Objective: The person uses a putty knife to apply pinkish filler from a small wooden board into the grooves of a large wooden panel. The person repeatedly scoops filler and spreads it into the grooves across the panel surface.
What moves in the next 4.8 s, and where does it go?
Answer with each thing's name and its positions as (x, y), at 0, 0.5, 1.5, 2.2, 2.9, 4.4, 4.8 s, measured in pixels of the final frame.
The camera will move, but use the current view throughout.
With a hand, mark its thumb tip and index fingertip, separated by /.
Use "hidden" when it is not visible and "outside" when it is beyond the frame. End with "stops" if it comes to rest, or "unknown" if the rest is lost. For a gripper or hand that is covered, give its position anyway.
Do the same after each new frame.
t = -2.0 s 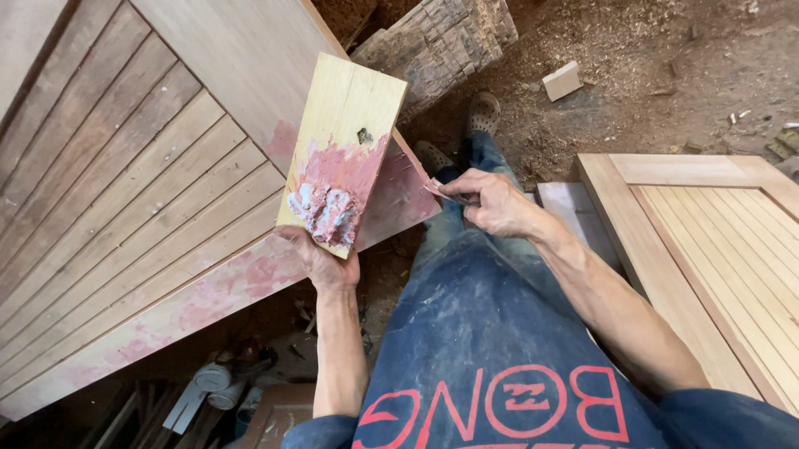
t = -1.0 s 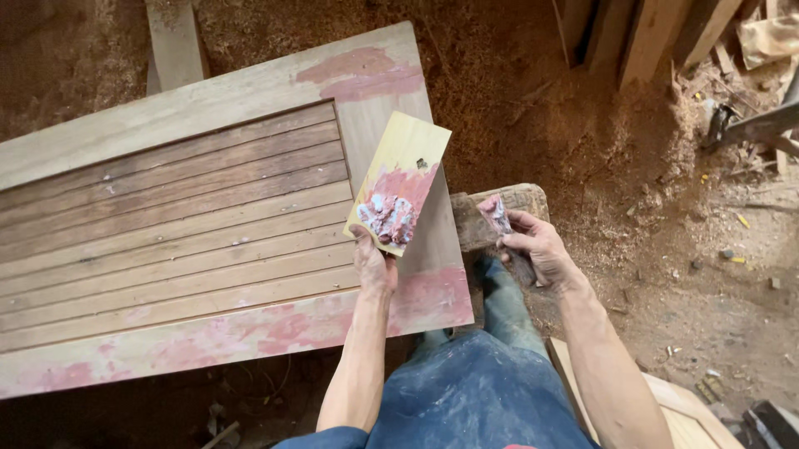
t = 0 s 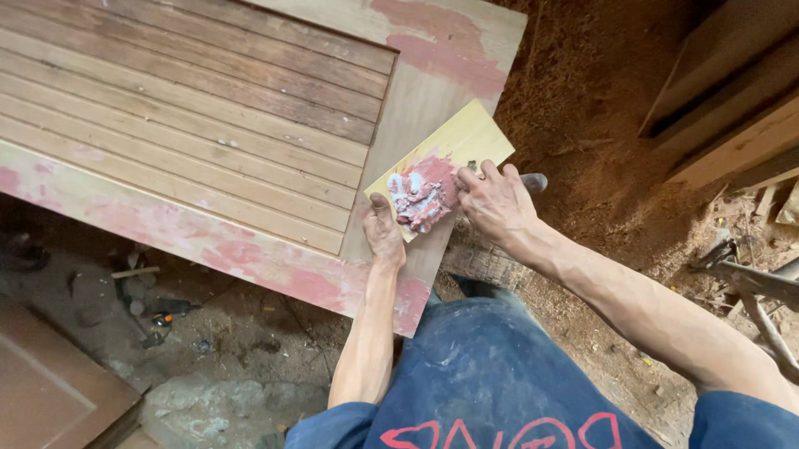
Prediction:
small wooden board with pink filler: (439, 168) (398, 130) (390, 124) (388, 123) (364, 119) (373, 115) (373, 118)
putty knife: (489, 185) (513, 106) (500, 121) (520, 72) (499, 107) (529, 118) (511, 145)
left hand: (376, 196)/(397, 181) (362, 175)/(338, 183) (352, 187)/(350, 184) (350, 184)/(345, 183) (334, 181)/(326, 183) (347, 175)/(343, 179) (350, 176)/(342, 179)
right hand: (478, 212)/(471, 198) (513, 122)/(512, 96) (485, 112)/(492, 109) (492, 64)/(504, 88) (508, 88)/(498, 83) (530, 98)/(516, 94) (511, 125)/(504, 119)

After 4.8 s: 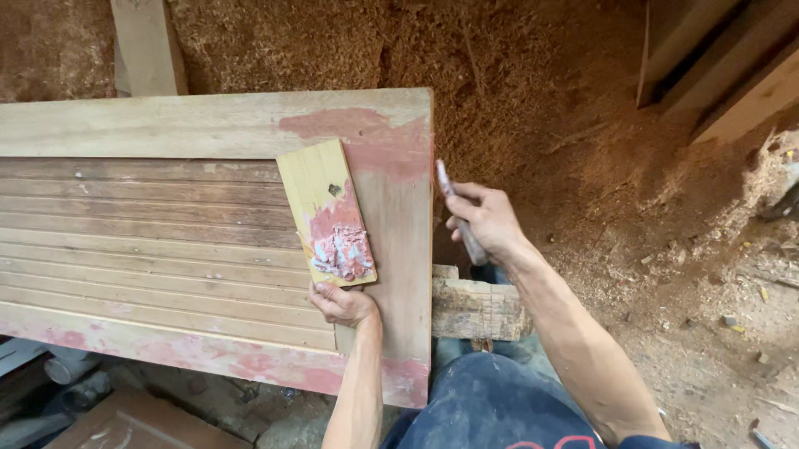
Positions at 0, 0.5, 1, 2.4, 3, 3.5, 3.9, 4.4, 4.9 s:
small wooden board with pink filler: (327, 213) (327, 209) (332, 208) (339, 208) (336, 208) (330, 214) (328, 211) (338, 209) (323, 286)
putty knife: (459, 212) (447, 194) (446, 175) (474, 217) (428, 158) (461, 155) (448, 201) (464, 185) (430, 202)
left hand: (318, 282)/(317, 278) (322, 279)/(319, 278) (323, 280)/(318, 278) (328, 276)/(324, 273) (327, 275)/(321, 273) (324, 277)/(317, 279) (324, 276)/(317, 276) (317, 275)/(333, 259) (293, 353)/(315, 324)
right hand: (451, 196)/(447, 184) (443, 211)/(436, 185) (439, 162)/(435, 154) (461, 206)/(457, 191) (424, 141)/(421, 148) (458, 172)/(457, 139) (451, 221)/(442, 191) (477, 209)/(459, 179) (419, 203)/(434, 208)

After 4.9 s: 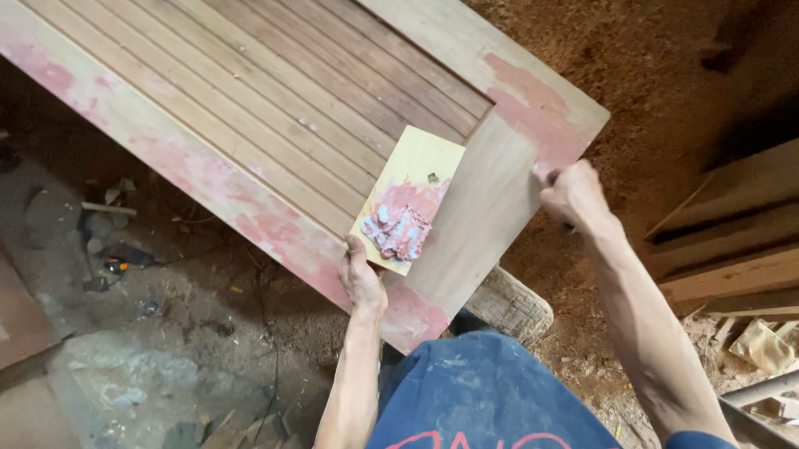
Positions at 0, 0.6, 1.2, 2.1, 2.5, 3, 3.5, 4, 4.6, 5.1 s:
small wooden board with pink filler: (407, 198) (306, 225) (256, 248) (264, 292) (128, 220) (172, 119) (237, 83) (248, 96) (259, 9) (260, 7)
putty knife: (551, 190) (440, 258) (404, 296) (266, 352) (221, 284) (230, 192) (247, 154) (240, 163) (304, 167) (283, 169)
left hand: (346, 235)/(361, 228) (226, 272)/(266, 241) (182, 286)/(227, 252) (191, 325)/(241, 298) (37, 281)/(104, 240) (71, 137)/(140, 125) (148, 52)/(212, 74) (170, 40)/(231, 77) outside/(224, 13) outside/(218, 12)
right hand: (543, 184)/(547, 197) (430, 244)/(442, 252) (400, 290)/(404, 277) (270, 349)/(249, 341) (231, 298)/(217, 286) (235, 193)/(232, 194) (245, 177)/(239, 149) (233, 201)/(232, 165) (287, 174)/(303, 161) (278, 162)/(297, 162)

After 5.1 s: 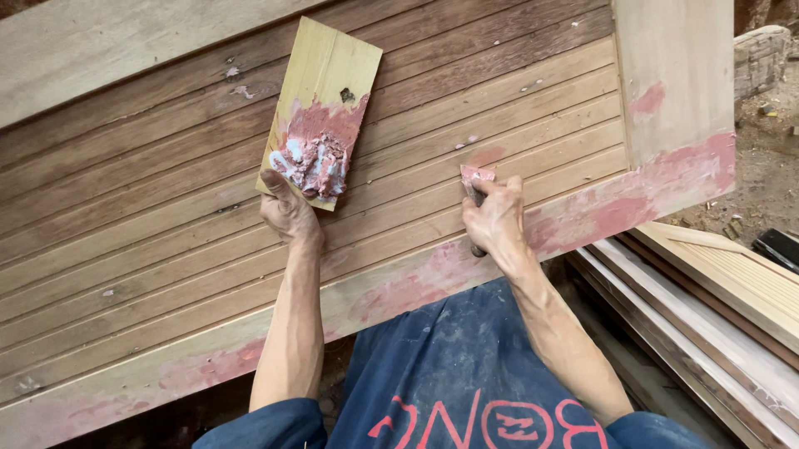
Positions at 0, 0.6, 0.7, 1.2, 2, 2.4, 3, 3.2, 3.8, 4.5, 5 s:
small wooden board with pink filler: (321, 111) (324, 113) (325, 116) (325, 154) (324, 153) (322, 148) (320, 148) (323, 148) (329, 164) (330, 166) (322, 148)
putty knife: (477, 200) (495, 146) (506, 127) (478, 117) (467, 122) (537, 102) (522, 218) (509, 216) (515, 184) (509, 168) (523, 196)
left hand: (268, 175)/(286, 164) (276, 169)/(292, 173) (275, 169)/(289, 170) (282, 215)/(299, 208) (280, 213)/(297, 208) (279, 215)/(301, 208) (278, 213)/(299, 211) (279, 211)/(303, 216) (284, 210)/(300, 200) (286, 212)/(302, 202) (282, 216)/(302, 206)
right hand: (469, 200)/(476, 182) (499, 170)/(495, 133) (516, 156)/(516, 104) (472, 119)/(478, 109) (452, 123)/(471, 111) (532, 92)/(537, 85) (521, 234)/(524, 210) (501, 223)/(501, 209) (537, 199)/(500, 199) (522, 176)/(492, 184) (510, 212)/(503, 193)

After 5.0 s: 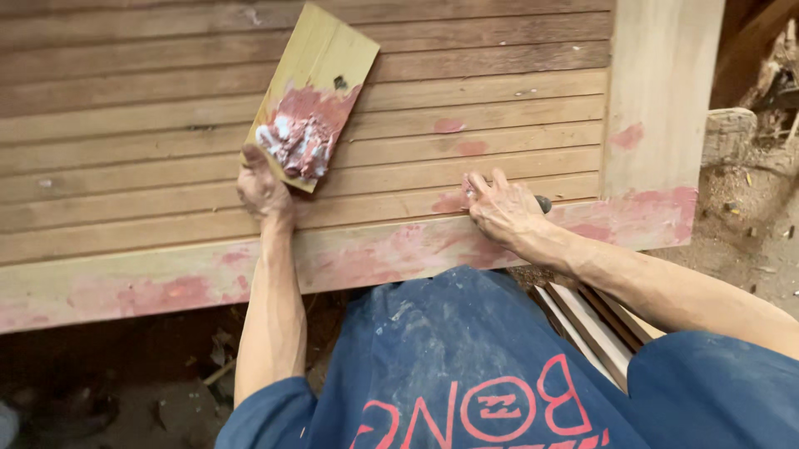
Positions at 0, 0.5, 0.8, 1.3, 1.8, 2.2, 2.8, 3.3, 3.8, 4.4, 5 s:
small wooden board with pink filler: (311, 97) (284, 136) (268, 178) (272, 160) (231, 135) (219, 125) (345, 198) (367, 249) (365, 250) (375, 239) (373, 218)
putty knife: (493, 196) (509, 203) (431, 188) (325, 204) (303, 207) (342, 215) (451, 273) (451, 314) (441, 264) (427, 275) (440, 276)
left hand: (251, 148)/(276, 153) (206, 197)/(244, 155) (197, 252)/(234, 204) (185, 229)/(235, 183) (121, 189)/(196, 156) (113, 181)/(183, 150) (246, 203)/(300, 190) (283, 262)/(324, 234) (279, 280)/(316, 250) (286, 251)/(332, 232) (291, 231)/(331, 218)
right hand: (478, 208)/(475, 190) (507, 219)/(510, 200) (435, 213)/(433, 187) (332, 222)/(314, 204) (306, 195)/(301, 198) (345, 208)/(340, 197) (438, 281)/(463, 268) (447, 326)/(458, 311) (444, 266)/(431, 269) (434, 282)/(427, 283) (441, 284)/(428, 286)

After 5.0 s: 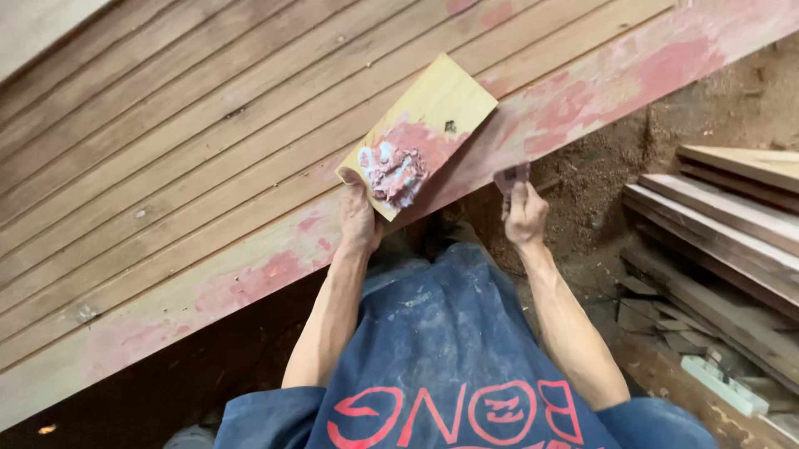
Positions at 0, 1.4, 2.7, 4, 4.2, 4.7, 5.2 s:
small wooden board with pink filler: (418, 136) (416, 135) (413, 143) (360, 117) (375, 123) (389, 123) (401, 128)
putty knife: (513, 182) (487, 184) (507, 229) (532, 133) (530, 142) (572, 118) (551, 139)
left hand: (344, 175)/(379, 157) (345, 172)/(376, 163) (343, 176)/(378, 170) (299, 171)/(326, 148) (314, 177)/(340, 156) (322, 175)/(353, 158) (320, 167)/(363, 145)
right hand: (517, 188)/(504, 200) (480, 196)/(491, 175) (512, 230)/(521, 228) (525, 151)/(532, 126) (528, 156)/(531, 142) (566, 138)/(567, 123) (556, 139)/(549, 140)

